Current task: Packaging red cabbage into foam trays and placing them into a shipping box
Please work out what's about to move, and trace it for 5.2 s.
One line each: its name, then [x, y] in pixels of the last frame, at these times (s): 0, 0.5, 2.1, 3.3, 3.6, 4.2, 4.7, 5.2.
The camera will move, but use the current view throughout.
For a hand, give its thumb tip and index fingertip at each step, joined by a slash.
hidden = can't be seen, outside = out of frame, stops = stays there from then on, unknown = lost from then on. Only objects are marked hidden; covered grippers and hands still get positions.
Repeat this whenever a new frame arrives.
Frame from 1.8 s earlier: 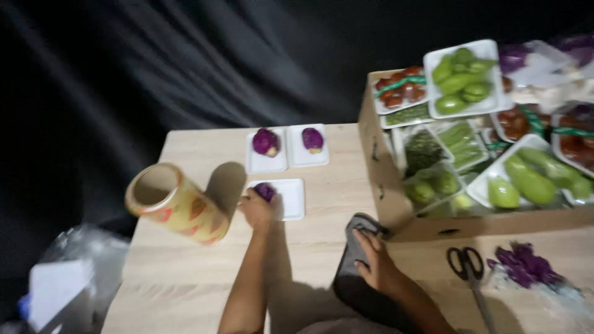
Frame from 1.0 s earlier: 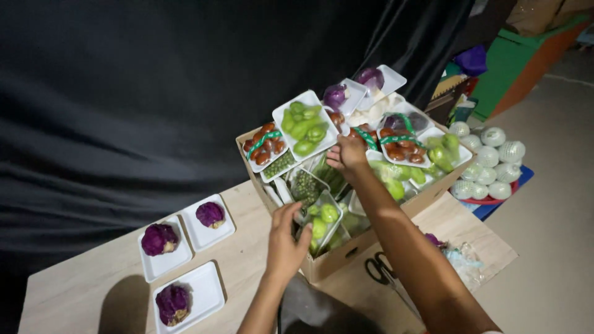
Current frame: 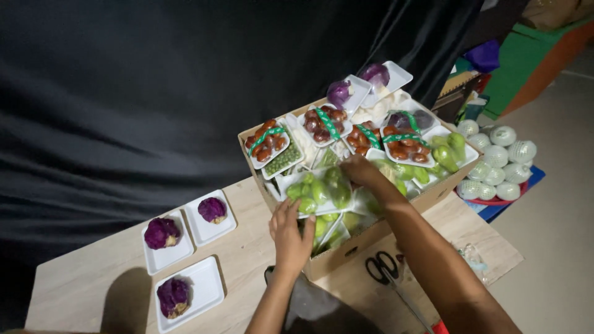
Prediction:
gray and green cloth: [320, 309] [320, 309] [320, 309] [249, 263] [270, 233] [215, 230] [270, 240] [235, 277]
wrapped tray of green vegetables: [317, 192] [328, 189] [308, 200] stops
white foam tray: [351, 95] [352, 97] [248, 203] [210, 286] [199, 311] [213, 306] [202, 290] [195, 234]
small red cabbage: hidden hidden [233, 215] [244, 276] [247, 291] [242, 285] [224, 284] [187, 258]
small red cabbage: [339, 93] [340, 97] [241, 177] [233, 245] [231, 263] [224, 252] [220, 245] [180, 222]
piece of clear plastic wrap: hidden hidden [255, 198] [243, 263] [240, 279] [239, 280] [224, 264] [202, 218]
left hand: [312, 218]/[299, 201] [335, 176]/[326, 155] [211, 211]/[230, 194] [240, 301]/[216, 281] [268, 295]/[217, 262] [253, 289]/[220, 255] [220, 287]/[203, 261] [184, 263]/[197, 242]
right hand: [340, 169]/[343, 178] [361, 101]/[361, 106] [309, 223]/[300, 229] [268, 284]/[257, 264] [256, 202]/[249, 187] [226, 233]/[212, 226] [263, 223]/[260, 208] [275, 315]/[268, 309]

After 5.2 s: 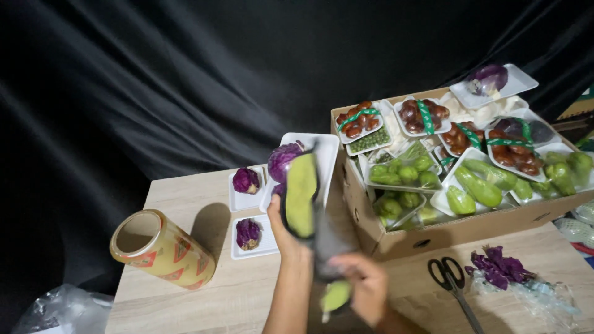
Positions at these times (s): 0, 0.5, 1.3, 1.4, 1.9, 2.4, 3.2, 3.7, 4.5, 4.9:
gray and green cloth: [314, 223] [392, 216] [371, 245] [366, 255] [378, 215] [320, 195] [312, 192] [337, 264] [318, 202] [334, 172]
white foam tray: [306, 167] [352, 204] [319, 240] [321, 224] [312, 223] [327, 247] [323, 243] [297, 212] [291, 194] [315, 227]
small red cabbage: [280, 195] [334, 226] [297, 224] [303, 201] [306, 201] [323, 224] [320, 218] [284, 187] hidden hidden
small red cabbage: [285, 161] [338, 186] [333, 227] [338, 213] [330, 227] [344, 251] [341, 246] [310, 209] hidden hidden
piece of clear plastic wrap: [299, 165] [350, 204] [320, 237] [321, 223] [314, 221] [330, 245] [326, 241] [297, 209] [291, 194] [315, 227]
left hand: [278, 197]/[290, 185] [328, 221]/[318, 201] [303, 220]/[295, 182] [288, 198]/[285, 179] [310, 225]/[304, 207] [325, 236]/[322, 214] [315, 228]/[315, 212] [272, 211]/[274, 201] [300, 221]/[292, 199] [313, 248]/[307, 217]
right hand: [344, 264]/[337, 258] [366, 222]/[360, 215] [355, 214]/[350, 213] [366, 207]/[359, 205] [391, 211]/[386, 209] [313, 185]/[322, 200] [314, 187]/[313, 187] [335, 206]/[323, 216] [317, 265]/[307, 240] [343, 182]/[344, 202]

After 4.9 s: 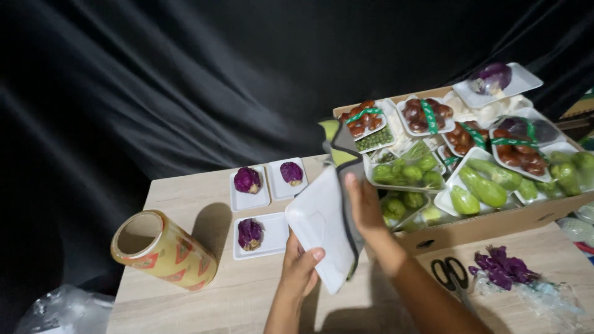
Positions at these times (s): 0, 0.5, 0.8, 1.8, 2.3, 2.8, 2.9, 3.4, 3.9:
gray and green cloth: [345, 172] [329, 299] [334, 293] stops
white foam tray: [322, 227] [287, 206] [302, 205] [314, 204] [335, 222] [333, 237] [332, 237] [322, 243] [330, 229]
small red cabbage: hidden hidden hidden [291, 176] [330, 197] [328, 212] [327, 212] [313, 225] [323, 201]
small red cabbage: hidden hidden hidden [304, 216] [348, 226] [350, 241] [349, 242] [341, 251] [348, 230]
piece of clear plastic wrap: [322, 227] [287, 206] [302, 205] [312, 204] [334, 220] [332, 234] [331, 235] [322, 241] [329, 228]
left hand: [321, 249]/[313, 217] [263, 228]/[284, 194] [294, 227]/[300, 196] [329, 214]/[284, 185] [279, 210]/[278, 200] [287, 197]/[293, 200] [282, 197]/[289, 197] [301, 203]/[302, 201] [302, 212]/[308, 220]
right hand: [350, 182]/[351, 202] [342, 276]/[343, 264] [359, 240]/[355, 224] [346, 235]/[343, 211] [364, 224]/[338, 225] [361, 243]/[339, 227] [361, 244]/[337, 228] [353, 255]/[331, 230] [363, 228]/[336, 235]

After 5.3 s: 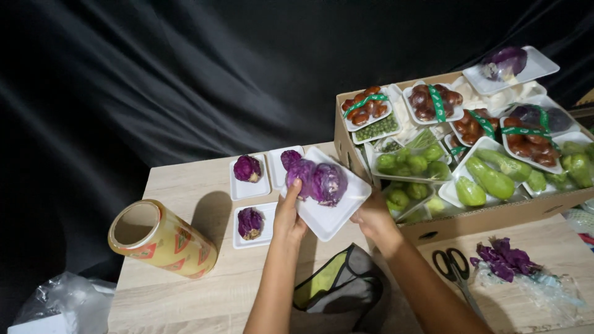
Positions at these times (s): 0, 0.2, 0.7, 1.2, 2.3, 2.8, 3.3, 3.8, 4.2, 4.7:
white foam tray: [325, 195] [294, 182] [312, 202] [311, 199] [322, 204] [312, 237] [317, 226] [316, 213] [318, 218] [337, 230]
small red cabbage: [302, 177] [268, 176] [298, 189] [294, 184] [304, 179] [296, 213] [308, 207] [308, 200] [311, 204] [314, 205]
small red cabbage: [328, 184] [292, 167] [320, 188] [317, 183] [327, 189] [325, 220] [332, 220] [325, 209] [328, 215] [329, 220]
piece of clear plastic wrap: [327, 193] [336, 188] [331, 196] [307, 232] [308, 197] [305, 182] [242, 210] [279, 255] [291, 251] [341, 255]
left hand: [299, 179]/[296, 181] [274, 180]/[270, 185] [299, 190]/[282, 199] [290, 185]/[297, 185] [291, 192]/[292, 193] [287, 166]/[290, 176] [236, 183]/[242, 193] [282, 239]/[285, 245] [286, 240]/[298, 239] [329, 250]/[332, 240]
right hand: [357, 183]/[351, 182] [381, 186]/[377, 185] [336, 216]/[332, 208] [397, 241]/[386, 219] [349, 191]/[339, 191] [335, 224]/[322, 221] [343, 227]/[333, 225] [339, 218]/[334, 216] [338, 221]/[350, 217] [342, 253]/[337, 246]

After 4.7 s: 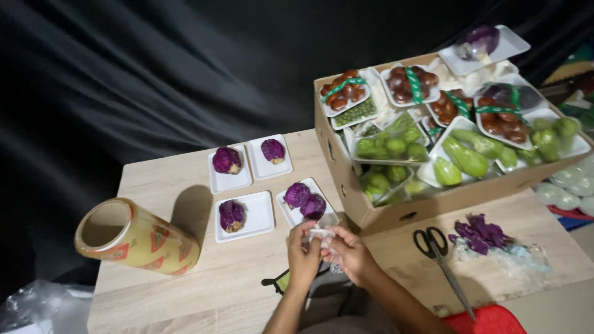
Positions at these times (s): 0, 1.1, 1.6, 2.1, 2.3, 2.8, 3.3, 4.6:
gray and green cloth: [325, 289] [325, 289] [337, 277] [437, 230] [419, 229] [330, 240] [338, 236] [332, 285]
small red cabbage: [297, 195] [297, 197] [285, 187] [306, 192] [311, 203] [317, 226] [312, 224] [288, 235]
piece of clear plastic wrap: [325, 243] [498, 233] stops
left hand: [314, 239]/[317, 228] [300, 213]/[294, 191] [295, 198]/[282, 179] [294, 200]/[309, 168] [311, 222]/[311, 178] [324, 236]/[329, 212] [312, 245]/[304, 210] [284, 253]/[295, 215]
right hand: [327, 241]/[322, 234] [426, 251]/[428, 258] [372, 268]/[386, 282] [446, 328]/[450, 289] [439, 298]/[447, 261] [337, 226]/[335, 201] [363, 192]/[366, 177] [319, 246]/[313, 224]

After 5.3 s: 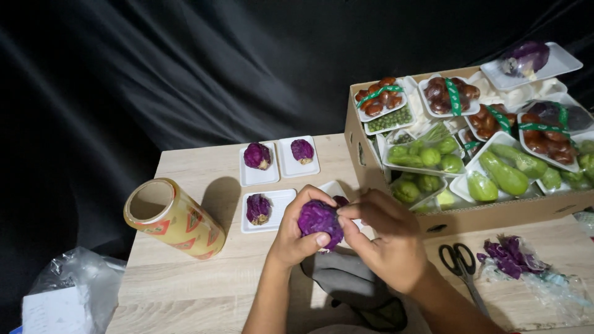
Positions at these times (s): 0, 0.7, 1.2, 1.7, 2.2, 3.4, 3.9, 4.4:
gray and green cloth: [351, 288] [351, 288] [351, 288] [351, 288] [338, 274] [378, 262] [373, 171] [353, 218]
small red cabbage: [320, 223] [320, 214] [291, 235] [307, 220] [234, 171] [220, 186] stops
small red cabbage: [340, 201] [340, 201] [336, 208] [338, 208] [338, 208] [334, 199] [339, 187] [327, 194]
left hand: [329, 235]/[332, 206] [316, 220]/[325, 196] [300, 239]/[287, 236] [313, 225]/[310, 221] [240, 175]/[235, 181] [334, 197]/[334, 191] [320, 178]/[347, 171] [339, 194]/[319, 167]
right hand: [344, 217]/[344, 217] [364, 207]/[362, 194] [334, 228]/[338, 195] [316, 232]/[316, 219] [350, 265]/[348, 253] [411, 266]/[402, 258] [360, 211]/[368, 197] [332, 167]/[324, 171]

